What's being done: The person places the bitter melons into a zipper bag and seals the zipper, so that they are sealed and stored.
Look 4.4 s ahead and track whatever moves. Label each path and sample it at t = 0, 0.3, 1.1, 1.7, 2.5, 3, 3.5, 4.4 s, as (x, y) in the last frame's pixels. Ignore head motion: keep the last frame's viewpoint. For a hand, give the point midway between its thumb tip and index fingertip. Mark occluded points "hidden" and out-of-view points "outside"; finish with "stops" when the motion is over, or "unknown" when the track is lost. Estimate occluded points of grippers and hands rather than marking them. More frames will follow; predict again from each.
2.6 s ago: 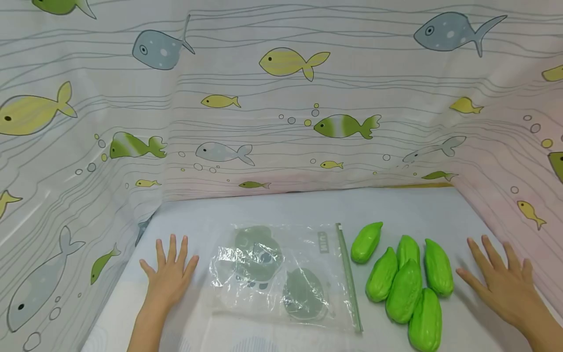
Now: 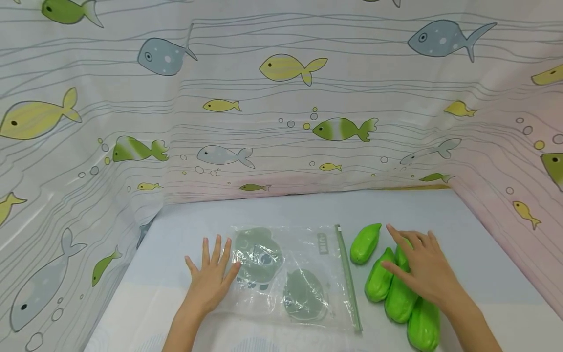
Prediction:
right hand: (381, 246) (371, 251) (360, 257) (355, 258) (344, 263) (341, 267) (335, 269) (329, 281)

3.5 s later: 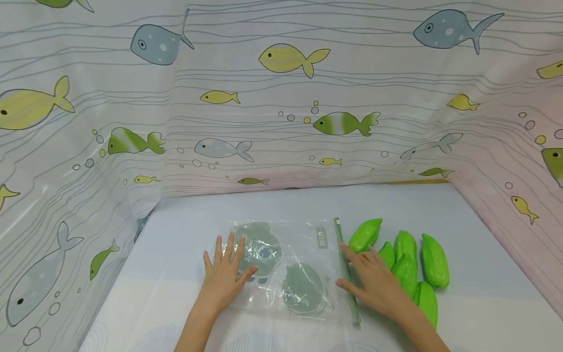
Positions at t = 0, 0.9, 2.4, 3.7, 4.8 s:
left hand: (244, 254) (283, 250) (328, 250) (325, 260) (327, 265)
right hand: (335, 264) (329, 276) (323, 283) (329, 294) (373, 277)

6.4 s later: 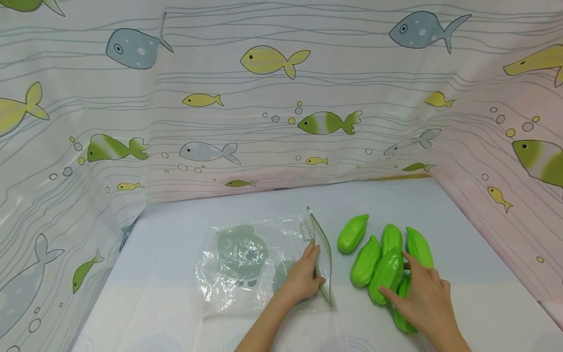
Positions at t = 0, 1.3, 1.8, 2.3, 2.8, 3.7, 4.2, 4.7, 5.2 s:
green bitter melon: (386, 277) (381, 256) (372, 250) (355, 248) (333, 247) (332, 254) (329, 255) (324, 262) (320, 266)
right hand: (387, 273) (382, 260) (370, 251) (353, 246) (331, 250) (331, 255) (327, 258) (328, 263) (324, 275)

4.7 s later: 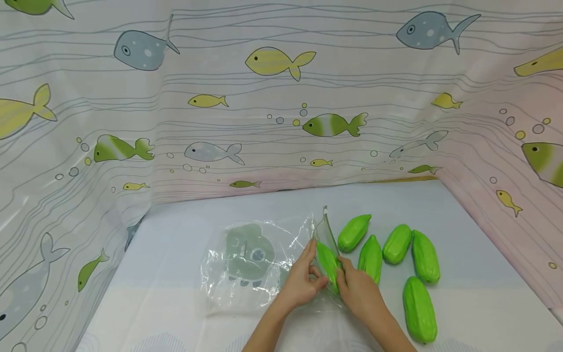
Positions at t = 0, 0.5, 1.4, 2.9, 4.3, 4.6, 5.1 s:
green bitter melon: (327, 264) (324, 269) (312, 270) stops
right hand: (332, 265) (328, 278) (326, 277) (364, 260) (365, 262) (365, 262) (368, 257)

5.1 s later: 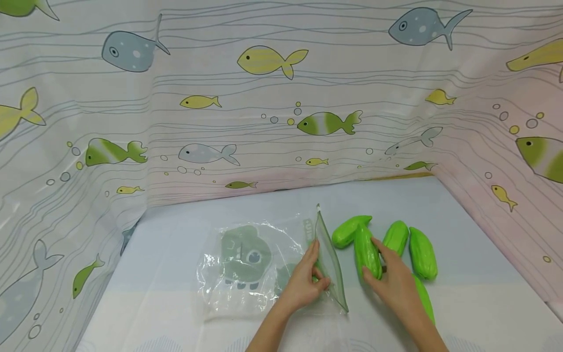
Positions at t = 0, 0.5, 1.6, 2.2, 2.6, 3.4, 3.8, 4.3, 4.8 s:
green bitter melon: (367, 253) (363, 247) (335, 252) (334, 258) (334, 263) (322, 268) (318, 269) stops
right hand: (365, 255) (359, 252) (334, 258) (331, 262) (332, 264) (327, 275) (329, 281) (339, 268) (363, 263)

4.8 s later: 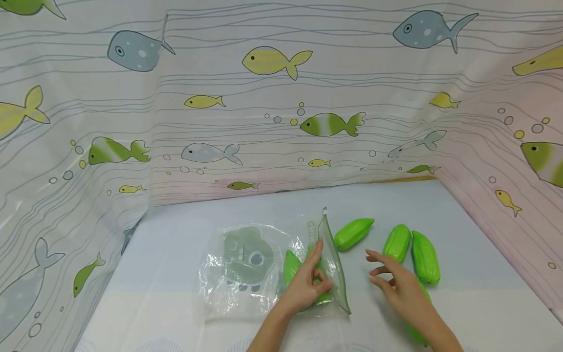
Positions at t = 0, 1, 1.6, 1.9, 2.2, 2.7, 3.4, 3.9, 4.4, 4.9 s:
green bitter melon: (421, 311) (421, 311) (421, 311) (421, 311) (419, 311) (419, 312) (413, 311) (412, 312) (412, 306) (402, 289)
right hand: (365, 266) (385, 285) (399, 289) (408, 292) (413, 298) (413, 301) (405, 301) (401, 303) (401, 299) (396, 282)

